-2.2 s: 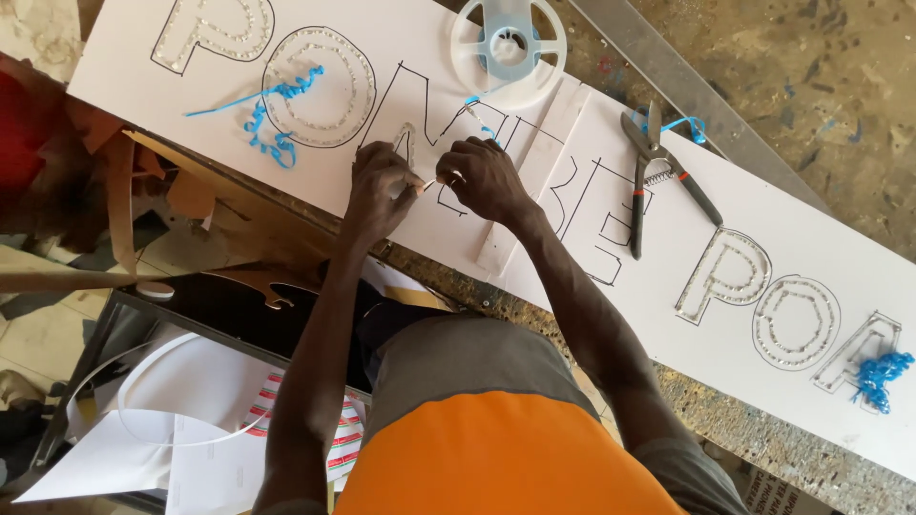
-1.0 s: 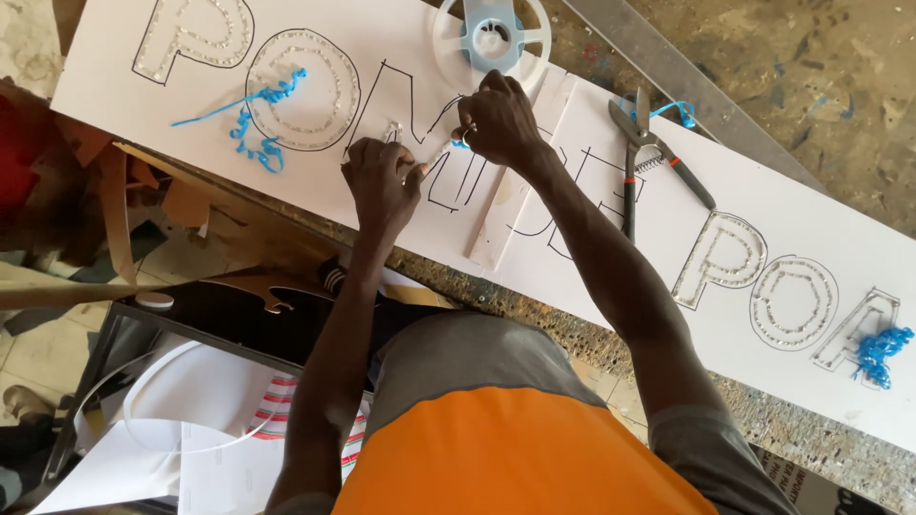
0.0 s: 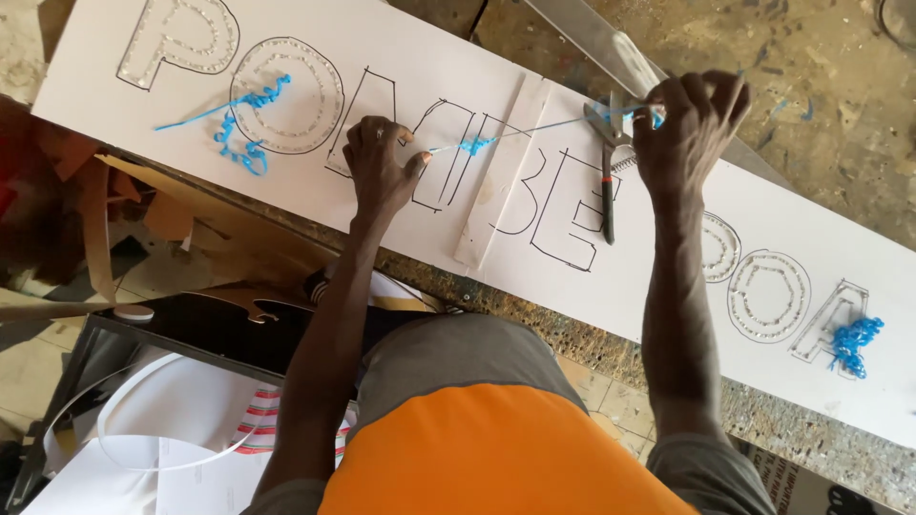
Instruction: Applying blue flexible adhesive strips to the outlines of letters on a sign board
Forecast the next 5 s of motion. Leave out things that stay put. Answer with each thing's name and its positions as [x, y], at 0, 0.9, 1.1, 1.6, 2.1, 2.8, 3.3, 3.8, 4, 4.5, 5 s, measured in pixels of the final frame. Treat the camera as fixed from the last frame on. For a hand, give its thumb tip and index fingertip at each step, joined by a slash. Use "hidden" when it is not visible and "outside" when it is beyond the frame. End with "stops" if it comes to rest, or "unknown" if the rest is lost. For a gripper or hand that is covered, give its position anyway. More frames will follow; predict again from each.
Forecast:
white plastic reel: [640, 72] [711, 139] [711, 139] [711, 139] [712, 138] [699, 143] stops
thin white LED strip: [515, 134] [456, 145] [498, 137] [453, 151] [500, 139] [460, 135] [440, 136] [490, 142] [484, 153] [429, 150] [440, 149]
blue backing ribbon: [479, 145] [575, 137] [548, 137] [570, 136] [555, 138] [576, 141] [551, 131] [607, 138] [645, 146] [595, 160] [595, 160]
left hand: [429, 158]/[408, 144] [429, 159]/[415, 148] [427, 159]/[415, 148] [429, 160]/[419, 152] [427, 160]/[424, 156] [454, 139]/[452, 137] [403, 126]/[396, 129] [439, 157]/[432, 130] [431, 165]/[429, 152] [415, 167]/[406, 151] [420, 158]/[416, 151]
right hand: [640, 111]/[645, 105] [503, 151]/[492, 141] [632, 140]/[629, 123] [477, 143]/[472, 145] [682, 151]/[696, 123] [470, 142]/[465, 133] [473, 135]/[470, 135] [590, 142]/[581, 132] [713, 165]/[732, 144] [448, 160]/[444, 137] [451, 156]/[440, 140]

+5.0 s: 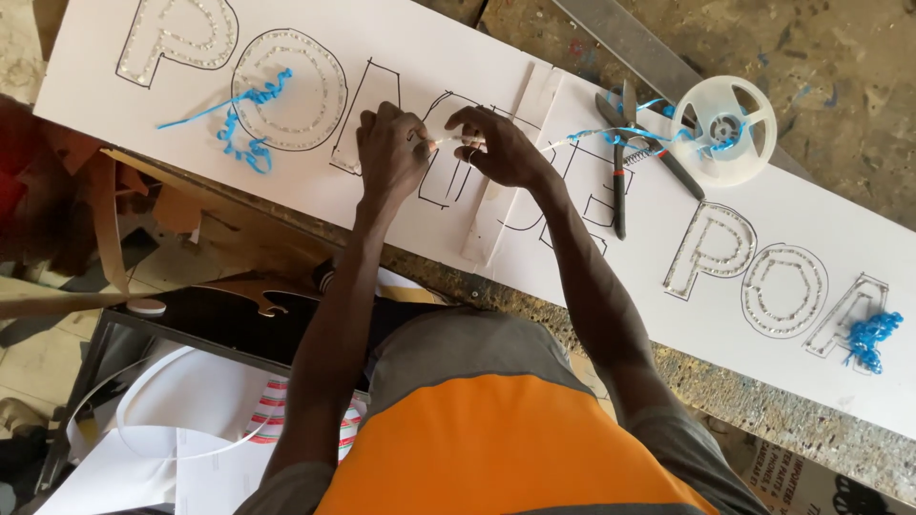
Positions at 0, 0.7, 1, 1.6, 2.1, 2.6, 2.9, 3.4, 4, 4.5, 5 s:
thin white LED strip: [449, 139] [452, 135] [456, 135] [446, 148] [454, 148] [460, 151] [457, 148] [439, 153] [437, 153] [431, 157] [440, 168]
left hand: [429, 149]/[425, 141] [441, 143]/[448, 135] [444, 150]/[449, 137] [428, 142]/[436, 146] [424, 150]/[437, 149] [439, 154]/[446, 149] [443, 152]/[446, 148] [443, 136]/[437, 137] [445, 142]/[437, 138] [430, 142]/[429, 138] [435, 151]/[432, 138]
right hand: [461, 147]/[450, 130] [463, 136]/[458, 125] [461, 138]/[456, 128] [460, 156]/[451, 146] [485, 142]/[475, 125] [476, 172]/[468, 149] [456, 156]/[453, 141] [440, 168]/[438, 158] [433, 171]/[430, 162] [417, 192]/[418, 177] [447, 189]/[449, 161]

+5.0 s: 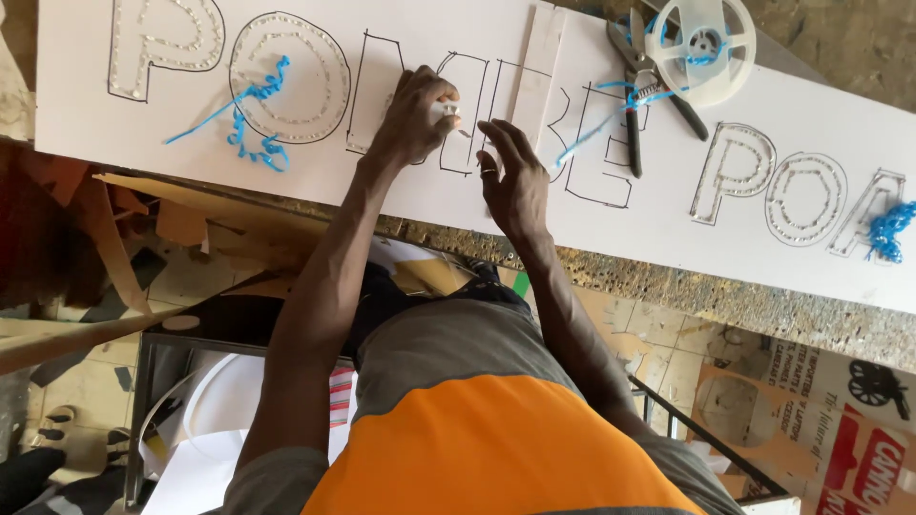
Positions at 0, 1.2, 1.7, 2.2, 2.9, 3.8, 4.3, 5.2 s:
thin white LED strip: [464, 134] [455, 158] [444, 160] [446, 147] [444, 151] [452, 165] [463, 164] [453, 172]
left hand: [457, 118]/[450, 105] [449, 131]/[451, 134] [458, 128]/[453, 130] [447, 105]/[450, 103] [458, 119]/[447, 99] [446, 149]/[445, 156] [448, 159]/[446, 153] [444, 156]/[452, 159]
right hand: [480, 155]/[479, 126] [459, 195]/[460, 168] [462, 198]/[441, 173] [458, 183]/[444, 163] [457, 202]/[441, 179] [462, 157]/[474, 167] [473, 160]/[492, 146] [463, 188]/[455, 187]

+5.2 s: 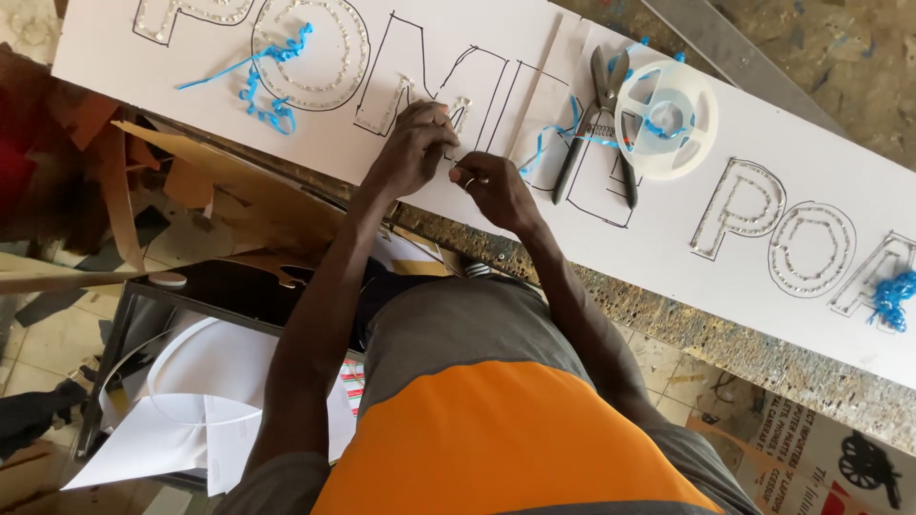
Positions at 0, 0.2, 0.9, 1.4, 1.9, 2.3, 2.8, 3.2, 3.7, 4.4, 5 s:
white plastic reel: [666, 120] [666, 120] [666, 120] [666, 120] [666, 120] [666, 120] [666, 120] [666, 120] [666, 120] [642, 106] [657, 95]
thin white LED strip: [452, 162] [450, 163] [452, 170] [452, 171] [467, 165] [470, 164] [476, 158] [467, 146] [476, 138] [478, 128] [477, 113]
left hand: [447, 147]/[455, 150] [448, 145]/[453, 149] [449, 155]/[452, 162] [449, 154]/[444, 158] [451, 153]/[452, 142] [461, 154]/[461, 144] [464, 166]/[465, 161] [461, 175]/[468, 158] [452, 177]/[468, 159] [486, 151]/[475, 153] [637, 89]/[656, 36]
right hand: [460, 178]/[452, 176] [452, 185]/[445, 183] [460, 186]/[461, 189] [455, 185]/[455, 183] [478, 164]/[486, 171] [480, 164]/[486, 166] [496, 150]/[491, 154] [474, 138]/[469, 125] [485, 115]/[504, 108] [616, 105]/[638, 69] [677, 114]/[683, 103]

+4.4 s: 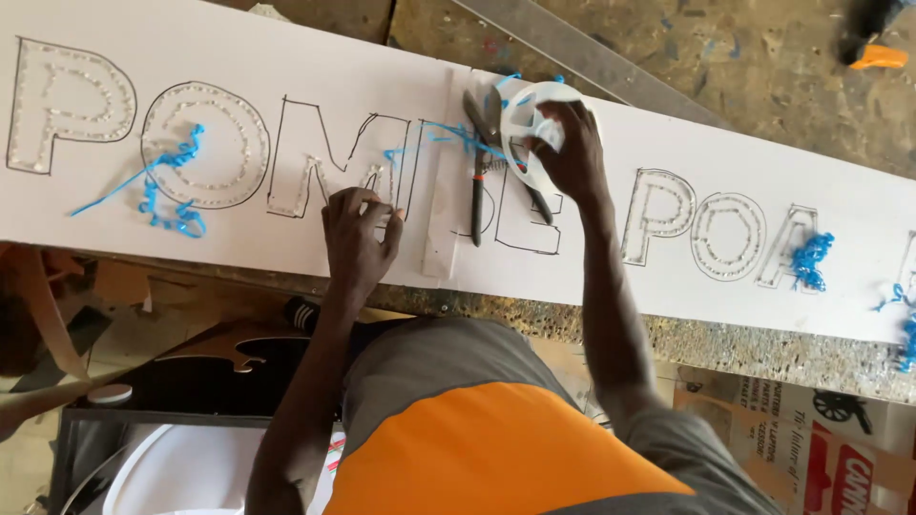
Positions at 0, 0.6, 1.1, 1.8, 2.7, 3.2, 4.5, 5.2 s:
white plastic reel: [547, 136] [564, 120] [512, 32] [289, 143] [320, 139] [216, 65] [116, 113] [170, 78]
thin white LED strip: [395, 186] [391, 173] [398, 178] [407, 184] [408, 166] [343, 164] [417, 148] [408, 180]
left hand: [403, 213]/[394, 216] [537, 122]/[542, 74] [471, 14]/[462, 12] [242, 131]/[222, 98] [311, 161]/[284, 144] [246, 96]/[206, 85] [148, 128]/[134, 124] [189, 96]/[178, 89]
right hand: [518, 146]/[529, 111] [579, 139]/[582, 129] [580, 127]/[589, 104] [475, 106]/[473, 103] [411, 146]/[402, 147] [350, 167]/[348, 114] [453, 150]/[450, 79] [605, 67]/[574, 77]

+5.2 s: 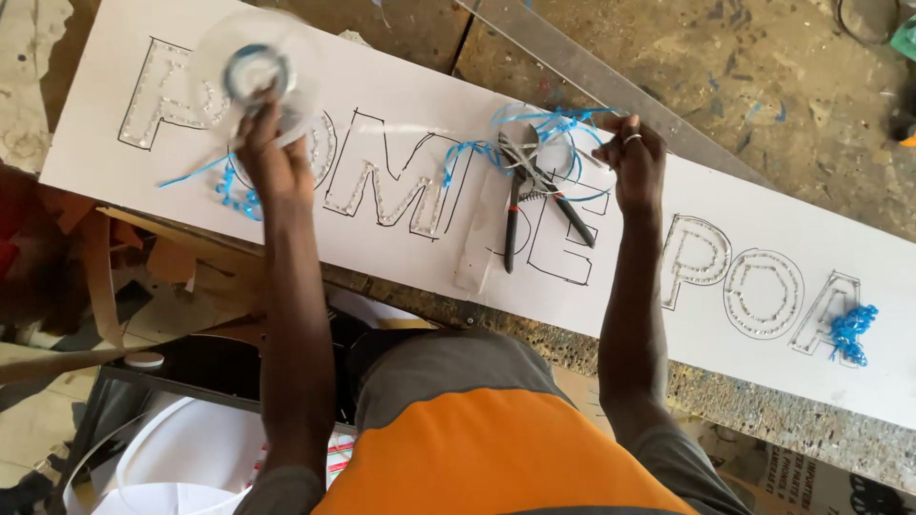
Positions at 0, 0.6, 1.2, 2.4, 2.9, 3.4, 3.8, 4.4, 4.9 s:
thin white LED strip: [442, 197] [437, 196] [438, 197] [433, 214] [436, 220] [432, 208] [434, 208] [445, 166] [450, 160]
blue backing ribbon: [469, 152] [447, 175] [449, 165] [671, 160] [587, 196] stops
left hand: [268, 94]/[260, 88] [431, 205]/[419, 194] [436, 224]/[425, 212] [427, 228]/[421, 217] [423, 238]/[428, 234] [417, 238]/[425, 233] [419, 240]/[426, 234] [428, 210]/[436, 192] [436, 180]/[442, 174]
right hand: [639, 114]/[610, 119] [446, 183]/[429, 160] [468, 157]/[466, 160] [576, 154]/[588, 100] [455, 213]/[453, 215] [442, 184]/[439, 189] [441, 187]/[439, 181] [468, 139]/[451, 146] [457, 141]/[455, 112]

